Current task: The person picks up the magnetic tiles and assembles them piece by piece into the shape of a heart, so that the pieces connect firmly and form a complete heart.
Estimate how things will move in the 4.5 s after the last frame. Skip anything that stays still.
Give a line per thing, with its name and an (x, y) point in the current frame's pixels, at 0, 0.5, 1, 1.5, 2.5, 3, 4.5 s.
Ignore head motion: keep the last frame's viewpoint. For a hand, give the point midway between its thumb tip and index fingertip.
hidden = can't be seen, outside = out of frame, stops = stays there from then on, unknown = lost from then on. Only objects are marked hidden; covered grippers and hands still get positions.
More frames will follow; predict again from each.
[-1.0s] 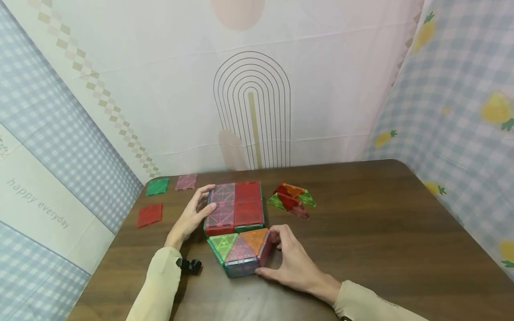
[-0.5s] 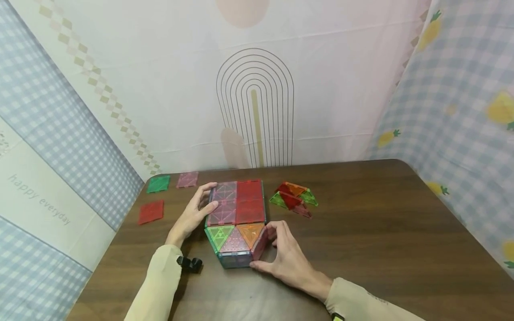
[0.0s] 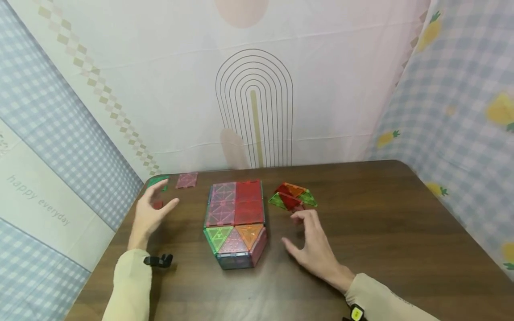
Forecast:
red square magnetic tile: (157, 206) (152, 212) (155, 216) (157, 206) (300, 235) (304, 243) (305, 246)
green, red and pink triangle tile strip: (289, 202) (289, 202) (295, 208) (328, 231) (329, 251) (332, 260) (334, 262)
left hand: (175, 190) (161, 210) (162, 215) (161, 203) (304, 233) (309, 239) (307, 246)
right hand: (289, 228) (306, 211) (311, 218) (348, 233) (348, 250) (350, 257) (323, 197)

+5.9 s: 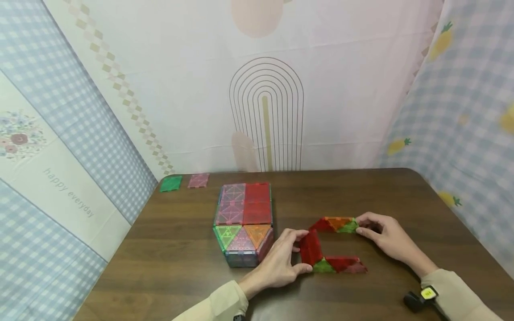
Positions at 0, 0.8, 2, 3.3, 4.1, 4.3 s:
green square magnetic tile: (171, 184) (171, 184) (171, 184) (172, 183) (175, 190) (181, 173)
red, orange and green triangle tile strip: (336, 225) (338, 237) stops
left hand: (312, 249) (313, 250) (228, 167) (180, 192) (175, 189) (181, 174)
right hand: (355, 226) (357, 238) (355, 237) (364, 242) (360, 247) (359, 248)

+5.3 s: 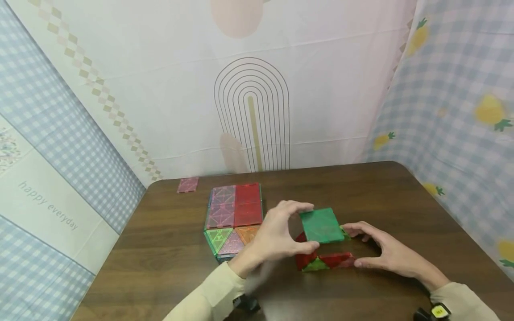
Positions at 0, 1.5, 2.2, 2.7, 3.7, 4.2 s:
green square magnetic tile: (322, 226) (330, 240) stops
left hand: (317, 226) (274, 180) (198, 170) (195, 184) (194, 196) (191, 193)

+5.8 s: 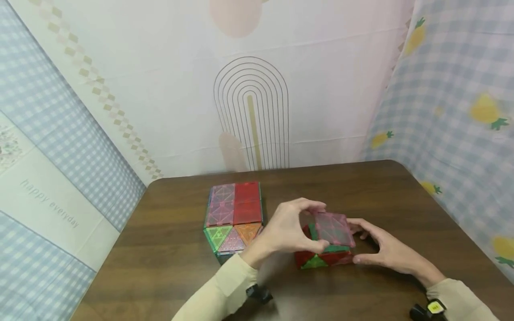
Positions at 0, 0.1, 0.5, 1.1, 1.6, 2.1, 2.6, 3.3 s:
red square magnetic tile: (302, 257) (302, 257) (303, 250) (303, 241) (302, 243) (304, 243) (308, 248) (308, 250)
green square magnetic tile: (329, 249) (329, 249) (329, 249) (324, 234) (326, 236) (331, 237) (338, 253) (337, 254)
pink square magnetic tile: (334, 229) (341, 235) (350, 237) (350, 239) (350, 242) (351, 242) (354, 233) (355, 228)
left hand: (327, 225) (334, 229) (344, 233) (314, 237) (306, 245) (309, 246) (314, 239) (273, 201)

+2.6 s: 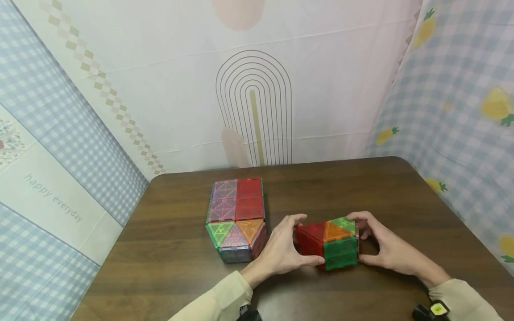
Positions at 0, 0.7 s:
left hand: (317, 236) (275, 198)

